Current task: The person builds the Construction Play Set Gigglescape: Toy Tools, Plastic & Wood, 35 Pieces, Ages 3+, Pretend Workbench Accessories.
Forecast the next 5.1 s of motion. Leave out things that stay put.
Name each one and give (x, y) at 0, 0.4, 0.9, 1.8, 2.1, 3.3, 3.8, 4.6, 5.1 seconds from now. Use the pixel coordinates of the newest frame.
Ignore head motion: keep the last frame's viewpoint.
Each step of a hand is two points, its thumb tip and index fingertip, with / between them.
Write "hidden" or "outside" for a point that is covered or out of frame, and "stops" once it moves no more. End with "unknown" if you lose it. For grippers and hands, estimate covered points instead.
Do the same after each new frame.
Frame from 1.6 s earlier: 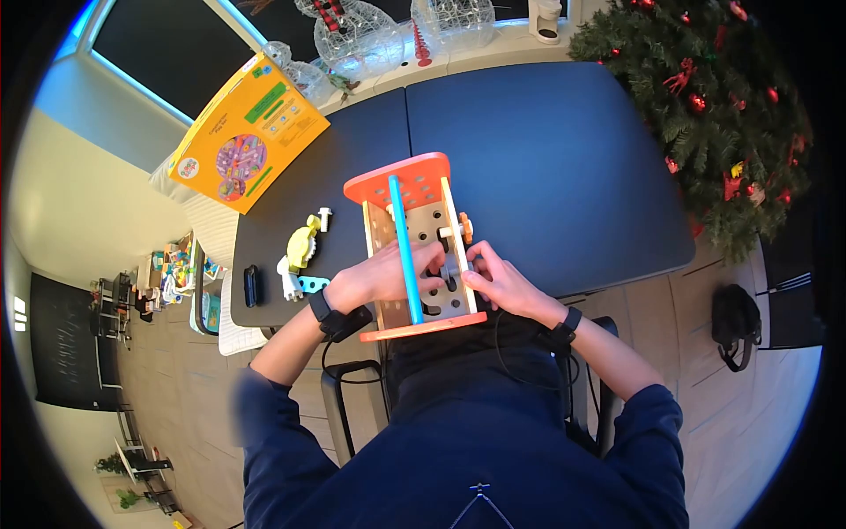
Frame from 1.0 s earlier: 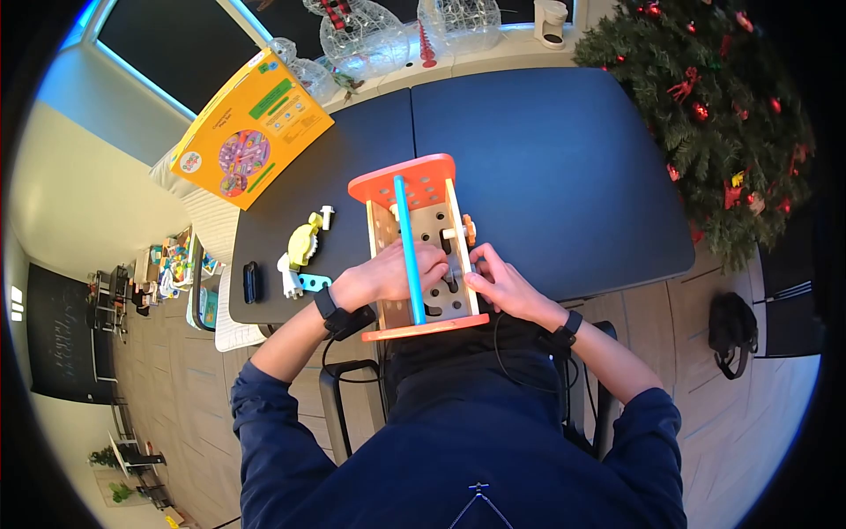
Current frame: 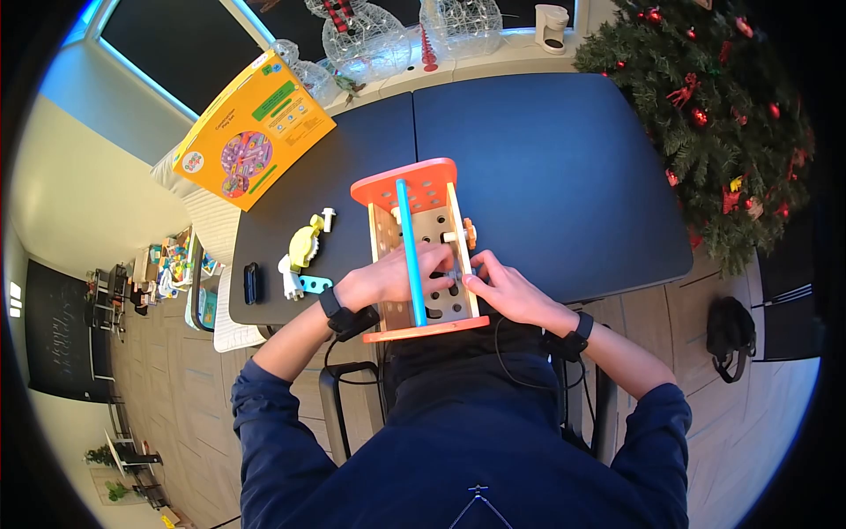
wooden toy toolbox with orange ends: (415, 250) (415, 250) (415, 250) (415, 251) (415, 251) (415, 250) (415, 250) (418, 252) (418, 209)
gray toy bolt: (457, 274) (457, 274) (457, 274) hidden hidden hidden hidden (421, 266) (421, 266)
left hand: (451, 273)/(443, 267) (452, 274)/(444, 268) (450, 273)/(446, 268) (458, 277)/(448, 265) (459, 279)/(447, 272) (459, 282)/(441, 273) (461, 283)/(442, 274) (419, 232)/(420, 230) (398, 221)/(396, 193)
right hand: (465, 277)/(477, 270) (465, 277)/(476, 270) (465, 277)/(477, 270) (464, 277)/(476, 270) (465, 278)/(476, 271) (465, 276)/(476, 271) (464, 277)/(475, 270) (465, 269)/(469, 260) (464, 235)/(485, 167)

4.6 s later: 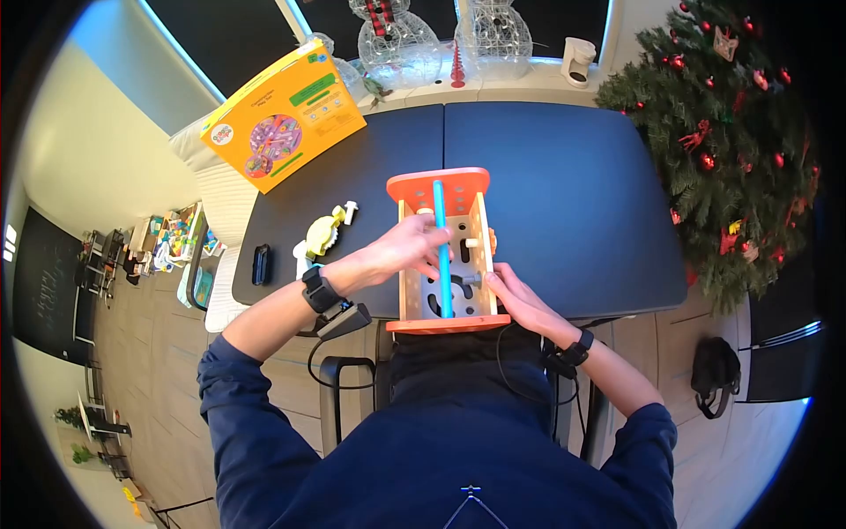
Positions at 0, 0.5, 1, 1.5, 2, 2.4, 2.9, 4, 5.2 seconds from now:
wooden toy toolbox with orange ends: (444, 251) (456, 209) (444, 210) (437, 221) stops
white toy bolt: (350, 212) (350, 212) (350, 212) (352, 207) (361, 193) (456, 179) (506, 199) (502, 211) (502, 212)
left hand: (450, 232)/(448, 232) (439, 217)/(436, 192) (448, 291)/(460, 278) (340, 197)/(341, 186) (357, 193)/(353, 188) (465, 190)/(448, 172) (514, 210)/(499, 174) (496, 220)/(497, 177) (504, 224)/(505, 169)
right hand: (486, 273)/(486, 268) (494, 239)/(517, 182) (488, 246)/(458, 214) (476, 266)/(450, 245) (524, 214)/(518, 186) (530, 187)/(517, 176) (523, 203)/(503, 195) (505, 214)/(498, 207) (498, 202)/(506, 190)

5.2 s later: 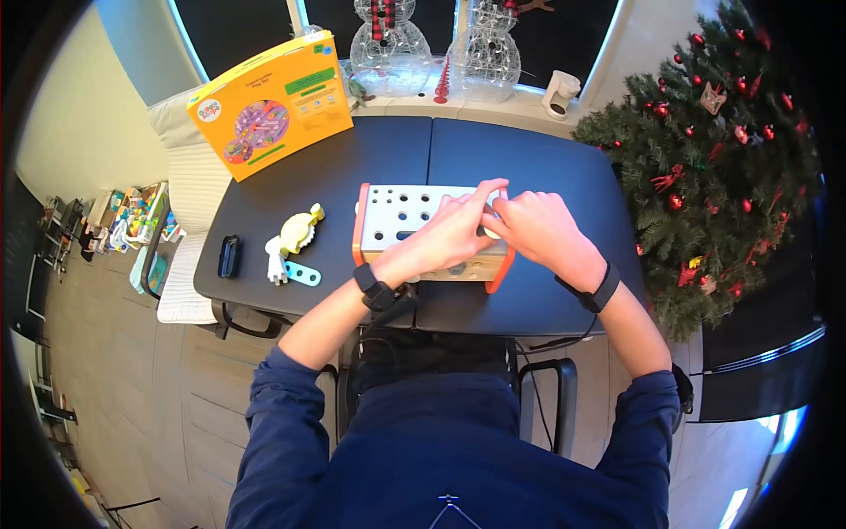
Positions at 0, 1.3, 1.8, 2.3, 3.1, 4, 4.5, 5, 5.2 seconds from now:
left hand: (497, 242)/(504, 189) (497, 253)/(502, 187) (489, 245)/(499, 185) (493, 247)/(498, 177) (495, 250)/(500, 179) (483, 248)/(498, 176) (471, 242)/(495, 175) stops
right hand: (494, 220)/(502, 209) (490, 229)/(491, 220) (492, 232)/(485, 216) (491, 231)/(488, 219) (492, 226)/(499, 220) (490, 231)/(494, 222) (489, 238)/(495, 226) (482, 228)/(501, 232) (483, 232)/(486, 219)

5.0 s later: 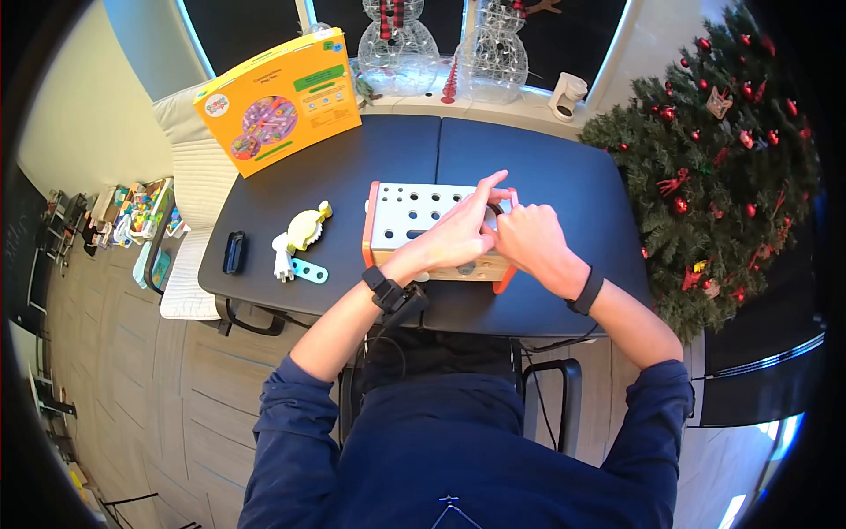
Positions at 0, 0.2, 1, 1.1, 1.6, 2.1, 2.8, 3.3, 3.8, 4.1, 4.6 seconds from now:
light blue three-hole strip: (309, 271) (309, 271) (309, 271) (309, 271) (309, 271) (309, 271) (309, 271) (321, 275) (346, 218) (403, 240) (388, 234)
left hand: (484, 241)/(502, 175) (483, 237)/(503, 170) (480, 233)/(499, 169) (480, 233)/(499, 170) (481, 230)/(494, 166) (482, 230)/(494, 166) (344, 212)/(362, 197) (309, 277)/(321, 262) (350, 230)/(354, 203) (397, 253)/(416, 230) (296, 228)/(290, 204)
right hand: (491, 228)/(510, 232) (493, 231)/(497, 219) (491, 233)/(495, 223) (493, 236)/(497, 228) (490, 230)/(502, 226) (499, 231)/(506, 235) (485, 236)/(517, 237) (508, 246)/(522, 235) (484, 245)/(493, 233) (430, 258)/(437, 233) (412, 256)/(418, 230)

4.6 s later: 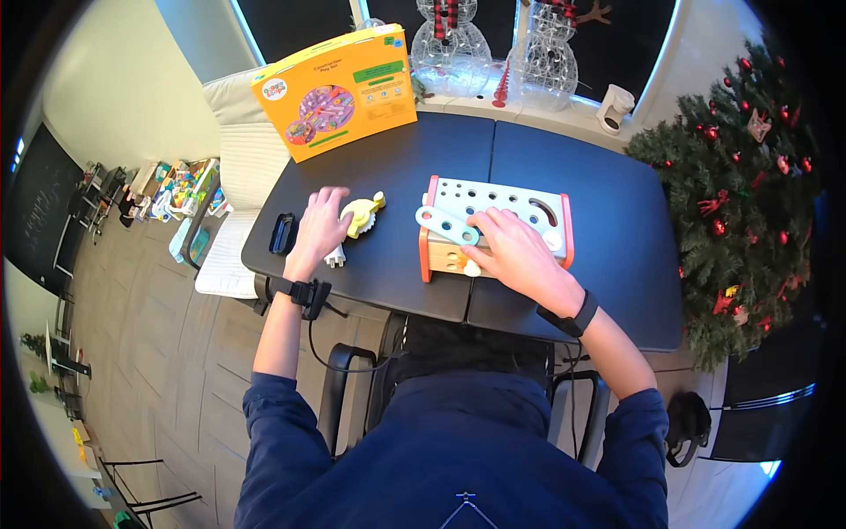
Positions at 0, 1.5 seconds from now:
yellow toy circular saw: (360, 216) (453, 173)
left hand: (351, 214)/(346, 190) (452, 181)/(455, 140)
right hand: (468, 251)/(475, 226) (495, 171)/(489, 141)

